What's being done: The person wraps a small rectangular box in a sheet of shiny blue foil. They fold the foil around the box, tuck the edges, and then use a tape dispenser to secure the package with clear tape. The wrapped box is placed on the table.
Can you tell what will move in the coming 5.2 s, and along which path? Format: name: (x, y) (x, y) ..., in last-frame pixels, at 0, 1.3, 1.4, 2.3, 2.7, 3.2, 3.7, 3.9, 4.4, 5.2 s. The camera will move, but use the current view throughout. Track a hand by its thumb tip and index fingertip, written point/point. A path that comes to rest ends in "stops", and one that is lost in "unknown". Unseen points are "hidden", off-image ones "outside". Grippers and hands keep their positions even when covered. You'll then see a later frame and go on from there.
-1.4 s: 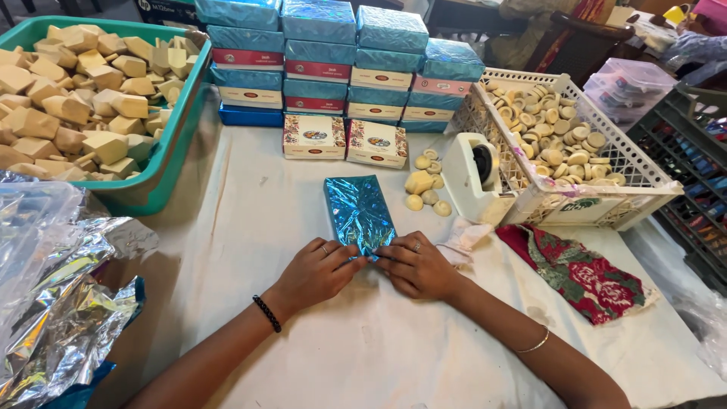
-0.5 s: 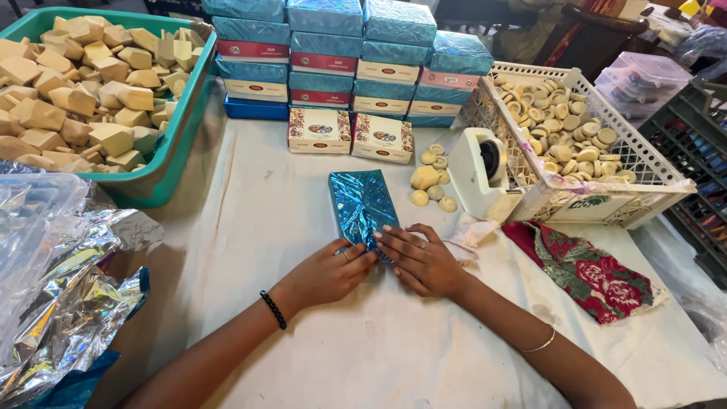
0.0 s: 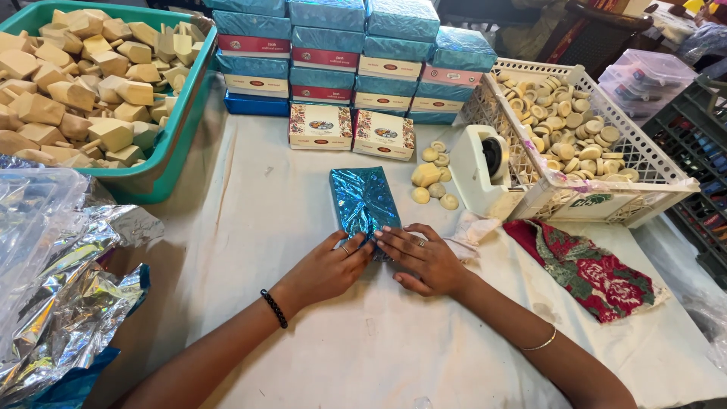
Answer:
box wrapped in shiny blue foil: (365, 208) (366, 207) (366, 208) (365, 209) (365, 211) (366, 217) (362, 224) (358, 227) (355, 231) (351, 223)
left hand: (353, 269)/(364, 251) (352, 278)/(357, 263) (352, 279)/(350, 270) (350, 252)/(332, 253) (347, 261)/(334, 263) (343, 244)/(339, 227) (336, 229)/(334, 199) (327, 222)/(327, 197) (311, 213)/(317, 198) (353, 268)/(379, 263)
right hand: (395, 275)/(381, 242) (393, 277)/(375, 255) (392, 279)/(372, 258) (387, 279)/(371, 256) (389, 280)/(373, 259) (399, 244)/(395, 209) (384, 285)/(367, 252) (383, 279)/(365, 253) (393, 233)/(396, 208) (397, 232)/(388, 213)

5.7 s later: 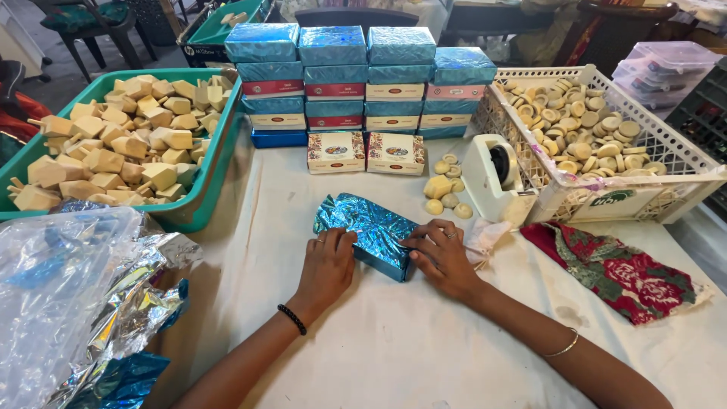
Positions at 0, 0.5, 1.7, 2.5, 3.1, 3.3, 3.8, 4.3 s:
box wrapped in shiny blue foil: (370, 233) (372, 235) (375, 224) (379, 224) (383, 237) (388, 240) (386, 243) (391, 239)
left hand: (348, 253)/(354, 235) (363, 256)/(354, 257) (359, 254)/(343, 224) (364, 261)/(341, 225) (374, 254)/(355, 216) (382, 257)/(364, 221) (382, 266)/(368, 239) (382, 268)/(371, 238)
right hand: (413, 256)/(403, 244) (420, 242)/(411, 231) (413, 263)/(410, 237) (413, 263)/(410, 237) (421, 231)/(420, 188) (432, 189)/(415, 177) (360, 235)/(343, 243) (366, 211)/(339, 203)

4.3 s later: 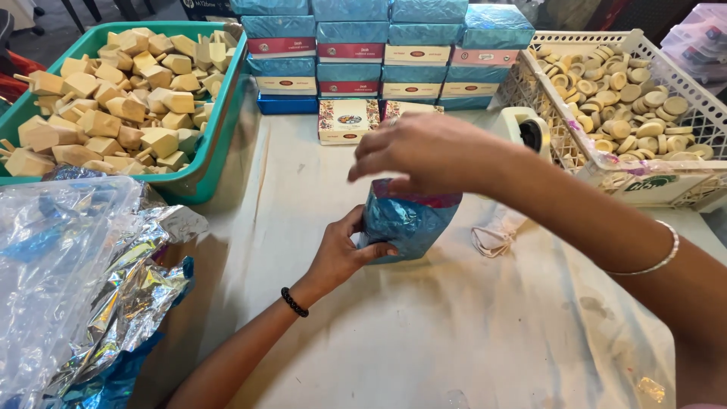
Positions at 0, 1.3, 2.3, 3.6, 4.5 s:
left hand: (396, 251)/(385, 218) (396, 239)/(384, 209) (397, 241)/(389, 200) (399, 267)/(402, 223) (409, 252)/(408, 215)
right hand: (384, 191)/(354, 181) (420, 245)/(435, 154) (402, 217)/(416, 177) (404, 206)/(407, 181) (457, 192)/(446, 194)

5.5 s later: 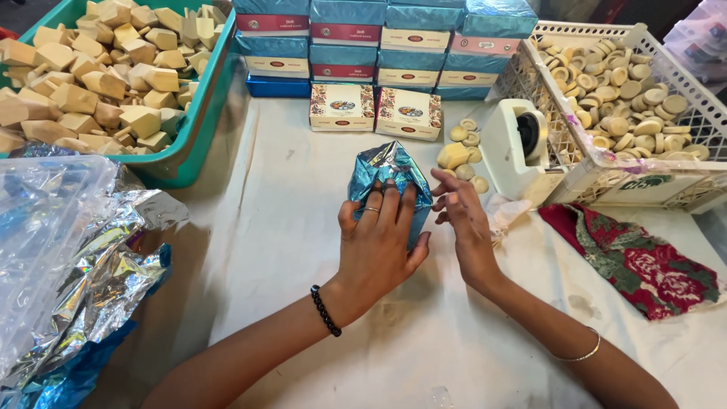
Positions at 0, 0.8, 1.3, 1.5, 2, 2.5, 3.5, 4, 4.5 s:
left hand: (424, 233)/(408, 188) (421, 231)/(408, 186) (421, 233)/(408, 186) (422, 230)/(409, 182) (423, 238)/(410, 181) (403, 225)/(400, 181) (410, 220)/(409, 181) (413, 227)/(414, 177) (393, 217)/(415, 176)
right hand: (452, 195)/(434, 175) (433, 147)/(426, 144) (432, 159)/(424, 152) (450, 134)/(440, 115) (444, 226)/(425, 172) (462, 219)/(444, 157) (415, 219)/(437, 178) (413, 220)/(426, 184) (414, 224)/(423, 186)

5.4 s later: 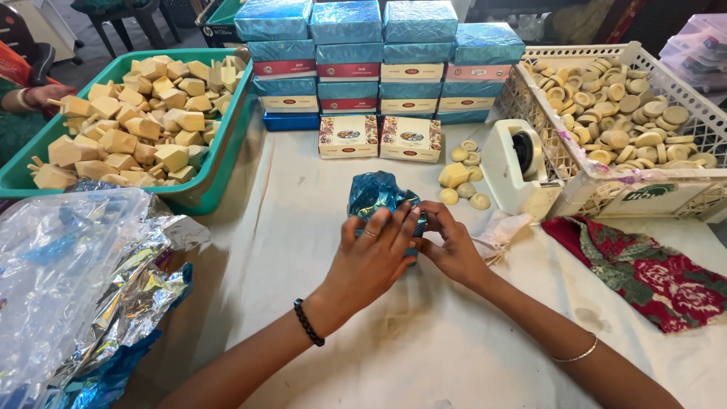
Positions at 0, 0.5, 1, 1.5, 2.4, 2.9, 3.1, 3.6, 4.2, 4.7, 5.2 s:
box wrapped in shiny blue foil: (384, 216) (384, 216) (385, 218) (385, 225) (386, 227) (388, 226) (390, 227) (391, 234) stops
left hand: (410, 254)/(412, 210) (393, 246)/(386, 207) (388, 241)/(384, 206) (364, 227)/(362, 203) (337, 205)/(359, 197) (369, 212)/(377, 209) (375, 214)/(381, 206) (374, 212)/(375, 204) (371, 200)/(374, 189) (374, 201)/(370, 194) (372, 202)/(366, 204)
right hand: (412, 242)/(416, 207) (420, 230)/(417, 206) (407, 204)/(410, 196) (411, 215)/(393, 207) (415, 217)/(390, 211) (417, 219)/(403, 212) (410, 216)/(418, 172) (413, 211)/(407, 200) (414, 197)/(405, 186) (415, 200)/(409, 187) (412, 204)/(411, 198)

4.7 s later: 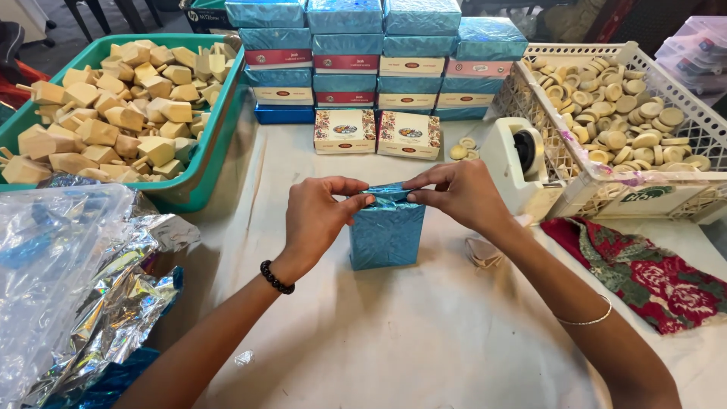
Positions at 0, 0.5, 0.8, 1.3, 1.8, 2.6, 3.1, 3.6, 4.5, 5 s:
strip of clear tape: hidden hidden hidden hidden (539, 178) (539, 174) (539, 174) (541, 177) (544, 181) (533, 194)
left hand: (371, 197)/(366, 189) (369, 197)/(363, 200) (377, 220)/(372, 194) (371, 225)/(368, 210) stops
right hand: (412, 195)/(407, 182) (410, 200)/(409, 194) (411, 202)/(410, 195) (446, 207)/(439, 201) (544, 175)/(547, 183) (549, 175)/(550, 180) (546, 180)/(550, 186) (549, 191)/(555, 195) (546, 193)/(559, 193) (542, 199)/(546, 198)

